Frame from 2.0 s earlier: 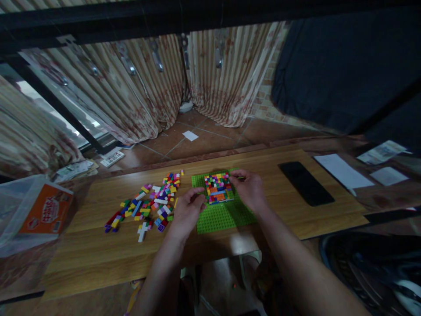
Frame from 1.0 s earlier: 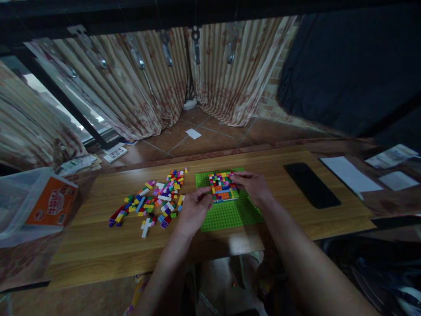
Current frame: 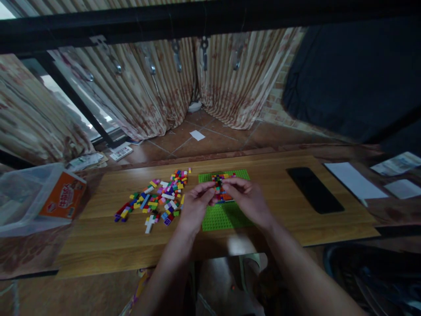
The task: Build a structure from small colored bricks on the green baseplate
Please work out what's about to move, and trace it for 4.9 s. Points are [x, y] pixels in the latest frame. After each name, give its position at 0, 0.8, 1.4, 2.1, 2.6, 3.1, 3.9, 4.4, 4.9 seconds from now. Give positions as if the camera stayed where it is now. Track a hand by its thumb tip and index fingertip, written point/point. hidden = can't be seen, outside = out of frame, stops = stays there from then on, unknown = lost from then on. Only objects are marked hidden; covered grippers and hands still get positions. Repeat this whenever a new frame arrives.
small orange brick: hidden [219, 186] [218, 190] [239, 180] [235, 181] [234, 182] hidden hidden hidden
left hand: [217, 190]/[217, 184] [220, 191]/[220, 183] [217, 196]/[220, 192] [216, 198]/[214, 190] [217, 200]/[216, 194] [216, 200]/[217, 193] [216, 201]/[217, 197] [216, 202]/[217, 198] [214, 204]/[216, 198]
right hand: [224, 186]/[221, 184] [232, 184]/[231, 187] [217, 195]/[217, 192] [240, 181]/[239, 182] [235, 180]/[237, 183] [232, 180]/[236, 183] [237, 175]/[238, 182] [234, 176]/[234, 183] [236, 178]/[237, 185]

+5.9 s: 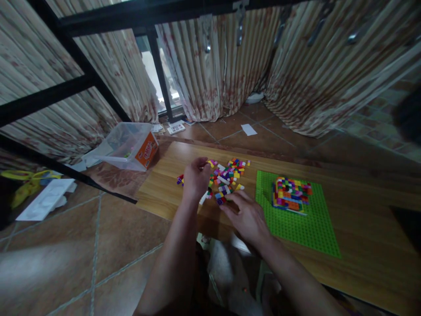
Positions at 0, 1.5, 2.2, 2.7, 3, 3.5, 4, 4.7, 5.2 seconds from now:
small teal brick: hidden hidden [258, 184] [265, 185] [268, 186] [266, 186] [265, 187] [265, 187] [269, 190]
small yellow brick: [210, 163] [237, 188] hidden hidden hidden hidden hidden hidden hidden
left hand: [210, 165]/[209, 159] [233, 183]/[235, 187] [263, 191]/[262, 189] [271, 191]/[268, 193] [273, 193]/[270, 195] [268, 192]/[267, 194] [266, 192]/[267, 195] [265, 193]/[267, 195] [269, 195]/[272, 195]
right hand: [223, 205]/[223, 199] [232, 186]/[227, 181] [264, 187]/[258, 185] [325, 194]/[318, 192] [316, 193]/[307, 191] [311, 193]/[302, 191] [315, 192]/[306, 190] [306, 185]/[306, 189] [303, 185]/[303, 187]

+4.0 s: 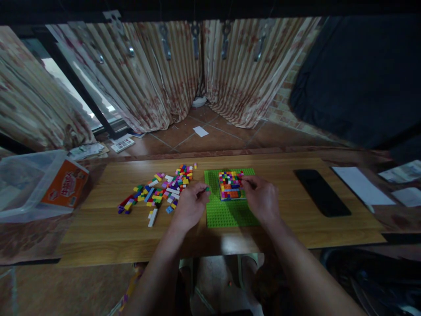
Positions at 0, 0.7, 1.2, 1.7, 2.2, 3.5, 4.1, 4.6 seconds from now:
small teal brick: [208, 189] [208, 189] [212, 190] [216, 189] [221, 188] hidden hidden hidden
left hand: [210, 194]/[212, 195] [209, 194]/[212, 195] [213, 195]/[216, 193] [217, 192]/[217, 179] [220, 193]/[219, 179] [220, 198]/[225, 191] stops

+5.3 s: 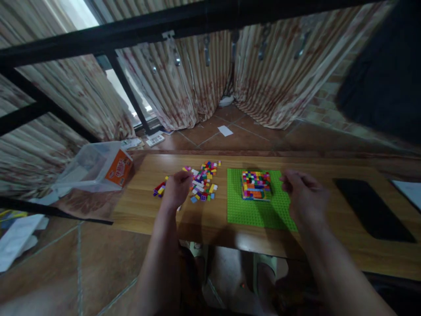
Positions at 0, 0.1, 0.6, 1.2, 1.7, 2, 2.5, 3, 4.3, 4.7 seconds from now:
small orange brick: hidden hidden hidden hidden hidden hidden hidden [231, 186] [272, 181] [269, 178]
left hand: [194, 179]/[196, 179] [189, 185]/[192, 185] [173, 192]/[177, 191] [175, 189]/[181, 185] [186, 191]/[194, 187] [189, 193]/[195, 193] [200, 185]/[200, 180] [231, 190]/[230, 180] [244, 194]/[247, 193] [244, 195]/[247, 193]
right hand: [287, 171]/[287, 175] [284, 171]/[284, 175] [221, 206]/[215, 205] [192, 215]/[185, 203] [200, 205]/[197, 199] [202, 204]/[199, 199] [209, 194]/[205, 191] [233, 189]/[228, 186] [273, 180]/[269, 180] [270, 176]/[266, 182]

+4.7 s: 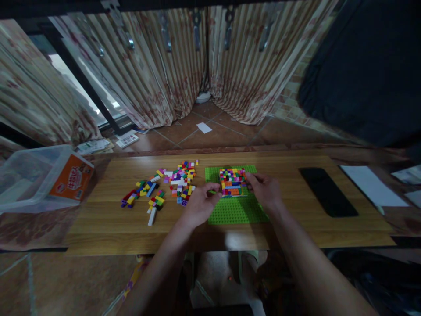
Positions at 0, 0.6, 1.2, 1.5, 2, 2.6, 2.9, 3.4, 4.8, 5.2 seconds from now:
small pink and yellow brick piece: hidden hidden hidden hidden hidden hidden hidden hidden [203, 182] [213, 182]
left hand: [222, 195]/[225, 193] [223, 195]/[227, 192] [196, 186]/[200, 184] [164, 187]/[169, 186] [150, 205]/[151, 202] [165, 204]/[165, 200] [168, 197]/[170, 187] [175, 183]/[178, 177] [204, 185]/[205, 186] [213, 184]/[212, 186]
right hand: [246, 173]/[243, 178] [246, 172]/[243, 182] [257, 169]/[251, 175] [251, 169]/[245, 175] [237, 174]/[233, 178] [228, 178]/[225, 183] [226, 180]/[224, 181] [199, 195]/[196, 195] [206, 184]/[204, 174] [214, 185]/[215, 171]

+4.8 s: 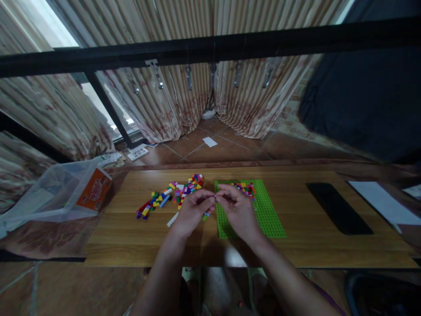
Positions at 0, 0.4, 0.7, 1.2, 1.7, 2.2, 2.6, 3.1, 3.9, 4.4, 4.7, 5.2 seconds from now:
small pink and yellow brick piece: [216, 196] [225, 196] [228, 195] [232, 195] [233, 195] [233, 195] [234, 194] [263, 183] [243, 196] stops
left hand: [217, 199]/[217, 199] [226, 198]/[224, 200] [230, 197]/[229, 199] [233, 198]/[232, 199] [232, 199]/[233, 199] [233, 199]/[234, 198] [233, 199]/[234, 199] [229, 196]/[229, 192] [233, 206]/[235, 202] stops
right hand: [219, 198]/[217, 188] [227, 200]/[227, 186] [230, 197]/[227, 195] [234, 198]/[230, 197] [235, 199]/[230, 199] [236, 199]/[231, 199] [236, 199]/[230, 197] [264, 185]/[262, 185] [245, 196]/[241, 197] [246, 196]/[241, 198] [247, 196]/[243, 197] [245, 195]/[245, 196]

